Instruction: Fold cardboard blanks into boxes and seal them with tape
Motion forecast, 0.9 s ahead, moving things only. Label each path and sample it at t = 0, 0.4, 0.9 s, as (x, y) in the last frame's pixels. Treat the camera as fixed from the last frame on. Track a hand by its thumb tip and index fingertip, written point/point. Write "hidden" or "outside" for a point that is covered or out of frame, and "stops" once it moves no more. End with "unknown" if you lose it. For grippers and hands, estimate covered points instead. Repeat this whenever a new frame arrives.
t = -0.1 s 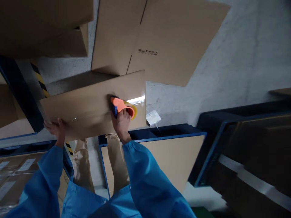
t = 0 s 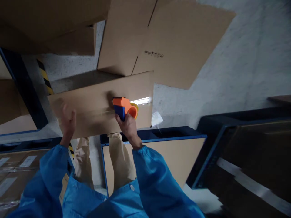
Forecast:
orange and blue tape dispenser: (125, 108) (82, 150) (70, 155)
left hand: (74, 110)/(66, 104) (68, 138)/(77, 137) (63, 152)/(72, 147)
right hand: (116, 114)/(120, 115) (80, 162)/(84, 157) (72, 166)/(78, 157)

